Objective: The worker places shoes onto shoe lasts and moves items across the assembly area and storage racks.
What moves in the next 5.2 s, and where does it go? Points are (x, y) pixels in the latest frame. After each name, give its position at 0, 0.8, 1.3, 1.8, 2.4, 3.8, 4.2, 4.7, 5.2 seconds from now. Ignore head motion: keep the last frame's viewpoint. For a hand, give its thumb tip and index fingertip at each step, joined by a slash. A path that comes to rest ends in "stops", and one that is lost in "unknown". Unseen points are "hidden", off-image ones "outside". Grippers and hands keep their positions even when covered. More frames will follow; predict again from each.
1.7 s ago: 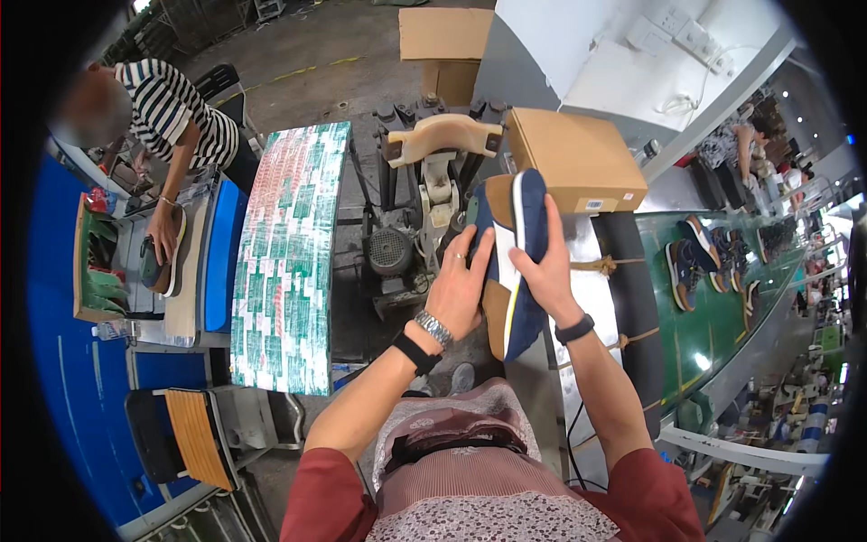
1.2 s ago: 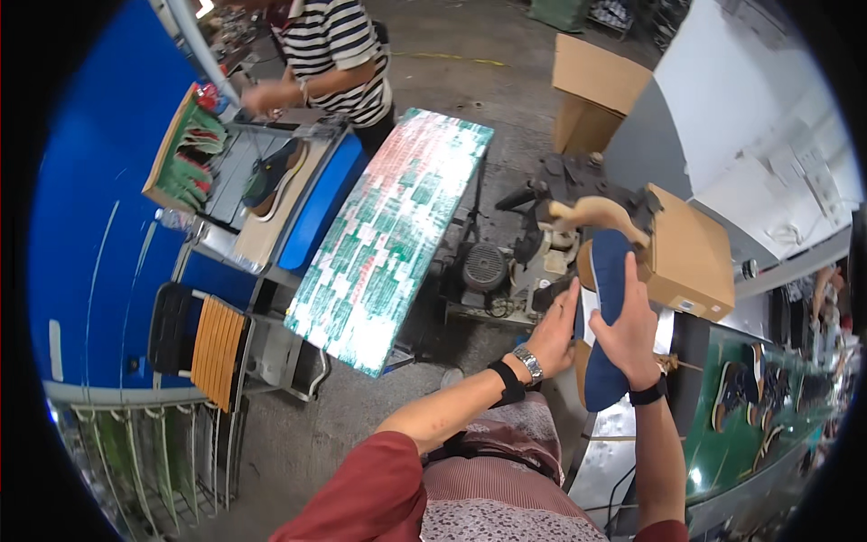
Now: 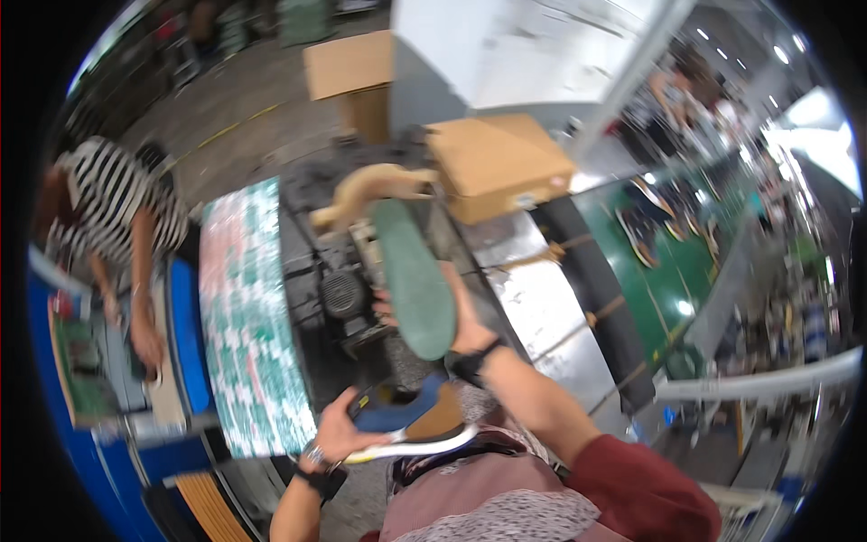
navy and brown sneaker: (409, 419) (513, 272) (550, 283) stops
navy and brown sneaker: (144, 339) (144, 339) (144, 339) (144, 339) (144, 339) (482, 308) (457, 278) (447, 263) (436, 282)
green shoe last: (413, 278) (591, 372) (583, 369) (586, 375) (591, 383) stops
green shoe last: hidden hidden hidden hidden (171, 344) (430, 270) hidden hidden hidden
left hand: (394, 434)/(366, 394) (495, 295)/(471, 265) (517, 341)/(524, 321) (373, 433)/(358, 421) (346, 414)/(337, 402) (458, 339)/(473, 290) (458, 310)/(418, 264) (447, 307)/(411, 256) (414, 287)/(450, 276)
right hand: (456, 262)/(412, 272) (570, 381)/(582, 357) (577, 385)/(586, 366) (522, 323)/(522, 298) (437, 374)/(433, 353) (498, 291)/(497, 247) (438, 271)/(449, 207) (436, 257)/(442, 191) (427, 285)/(428, 212)

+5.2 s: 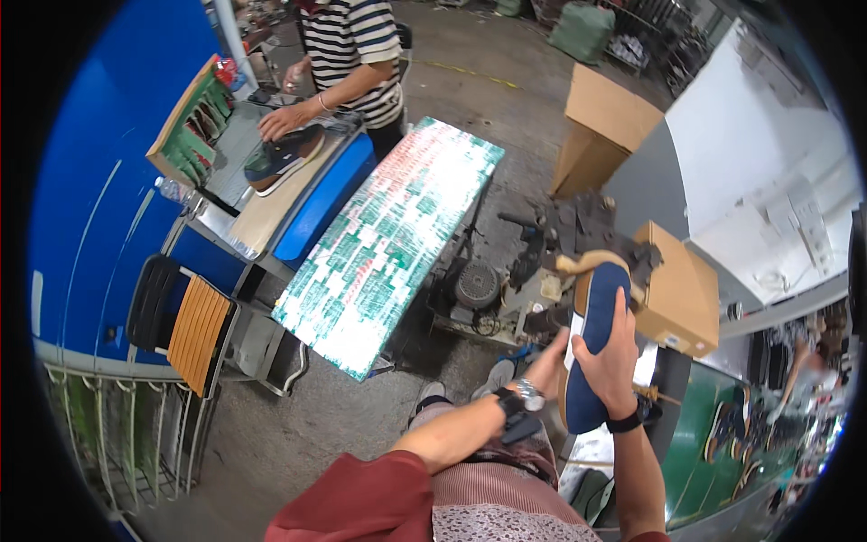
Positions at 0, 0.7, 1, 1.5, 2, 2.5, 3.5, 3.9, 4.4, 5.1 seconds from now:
navy and brown sneaker: (633, 405) (633, 405) (633, 405) (633, 405) (636, 393) (656, 427) hidden hidden hidden (700, 430)
navy and brown sneaker: (593, 346) (593, 378) (514, 396) (491, 409) (614, 429) (680, 445) hidden hidden hidden hidden
green shoe last: (592, 496) (592, 496) (592, 496) (592, 496) (592, 496) (583, 514) outside outside hidden hidden
green shoe last: hidden hidden (536, 301) (610, 360) (575, 493) (568, 493) outside outside hidden hidden
left hand: (557, 330)/(584, 343) (557, 352)/(582, 364) (476, 373)/(487, 377) (484, 400)/(486, 371) (611, 420)/(627, 412) (685, 427)/(683, 410) outside outside outside (338, 459)/(350, 443)
right hand: (580, 340)/(626, 289) (592, 388)/(645, 347) (587, 333)/(564, 321) (626, 437)/(674, 404) (580, 492)/(599, 487) (567, 486)/(597, 475) outside outside outside outside

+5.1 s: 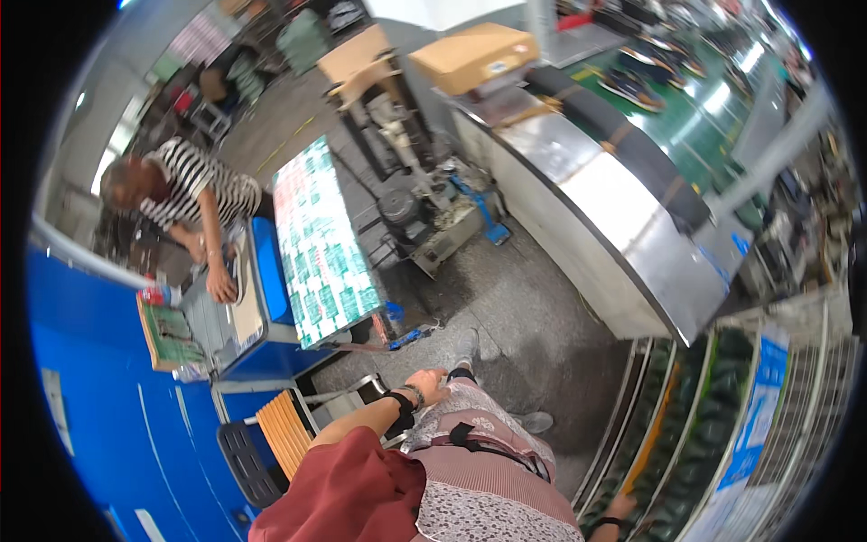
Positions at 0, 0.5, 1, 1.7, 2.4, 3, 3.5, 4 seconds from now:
navy and brown sneaker: hidden (241, 266) (241, 266) (241, 266) (375, 213) (379, 67) (416, 72) (425, 71)
left hand: (453, 389)/(450, 371) (424, 313)/(420, 303) (417, 274)/(410, 259) (418, 256)/(408, 243) (378, 238)/(361, 235) (452, 141)/(422, 103) (444, 150)/(419, 130) (420, 132)/(450, 131)
right hand: (624, 496)/(630, 499) (566, 354)/(576, 344) (572, 324)/(575, 320) (588, 251)/(589, 251) (535, 214)/(539, 228) (451, 101)/(454, 68) (426, 112)/(421, 75) (432, 118)/(426, 79)

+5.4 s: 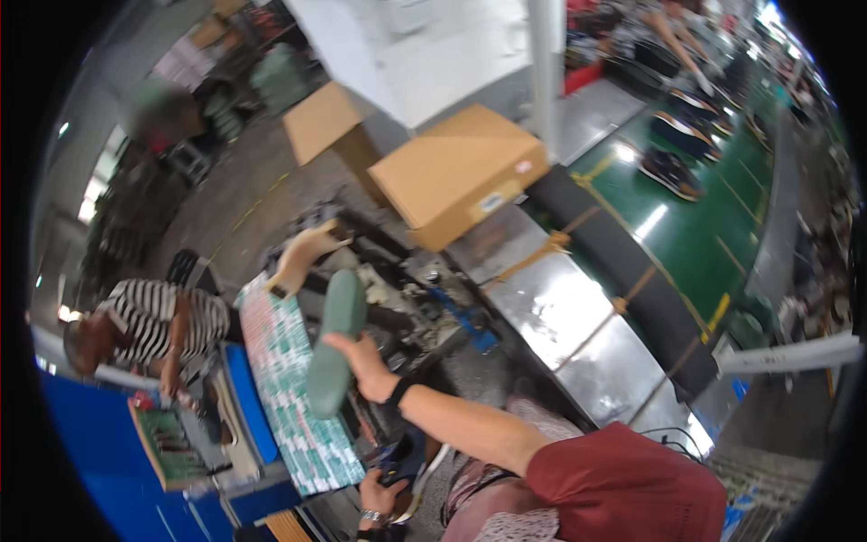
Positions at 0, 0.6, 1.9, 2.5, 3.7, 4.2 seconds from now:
navy and brown sneaker: (410, 467) (464, 330) (556, 292) stops
navy and brown sneaker: (209, 409) (209, 409) (209, 409) (209, 409) (273, 410) (364, 414)
green shoe last: (335, 341) (578, 309) (626, 375) stops
left hand: (408, 481)/(390, 476) (457, 349)/(440, 339) (432, 484)/(423, 483) (353, 459)/(349, 456) (297, 422)/(279, 410) (379, 436)/(363, 406)
right hand: (332, 334)/(328, 334) (572, 350)/(611, 304) (201, 393)/(167, 350) unknown

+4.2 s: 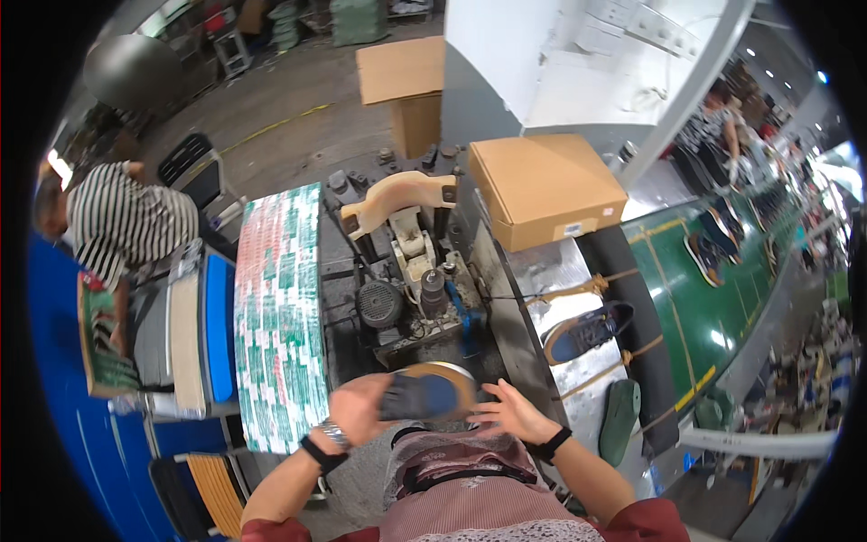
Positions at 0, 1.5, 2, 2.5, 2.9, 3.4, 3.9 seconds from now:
navy and brown sneaker: (587, 332) (587, 332) (587, 332) (587, 332) (587, 332) (591, 311) (588, 322)
navy and brown sneaker: (423, 394) (410, 352) (423, 365) (427, 423) (505, 389) (667, 370) (694, 331)
green shoe last: hidden hidden hidden (416, 291) (563, 313) (634, 406) (626, 412)
left hand: (395, 415)/(391, 380) (445, 299)/(482, 290) (454, 317)/(478, 307) (373, 389)/(399, 392) (426, 387)/(423, 376) (591, 352)/(599, 329) (626, 310)/(618, 297)
right hand: (505, 381)/(481, 388) (451, 314)/(465, 239) (461, 342)/(492, 268) (420, 308)/(403, 296) (560, 376)/(591, 315) (618, 429)/(644, 417) (593, 408)/(616, 394)

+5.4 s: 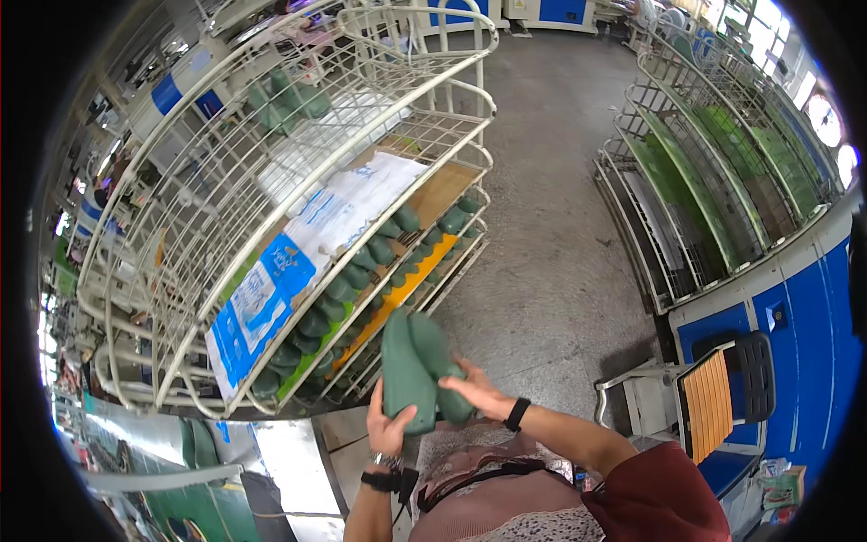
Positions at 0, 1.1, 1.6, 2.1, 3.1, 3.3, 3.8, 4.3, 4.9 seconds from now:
green shoe last: (442, 366) (422, 199) (428, 201) hidden hidden hidden hidden hidden hidden
left hand: (412, 409)/(382, 378) (423, 282)/(404, 283) (438, 272)/(414, 271) (593, 399)/(594, 411) outside outside outside outside outside
right hand: (440, 383)/(451, 357) (428, 228)/(430, 221) (439, 219)/(439, 210) (468, 219)/(459, 207) (420, 408)/(413, 405) (406, 530)/(418, 518) outside unknown

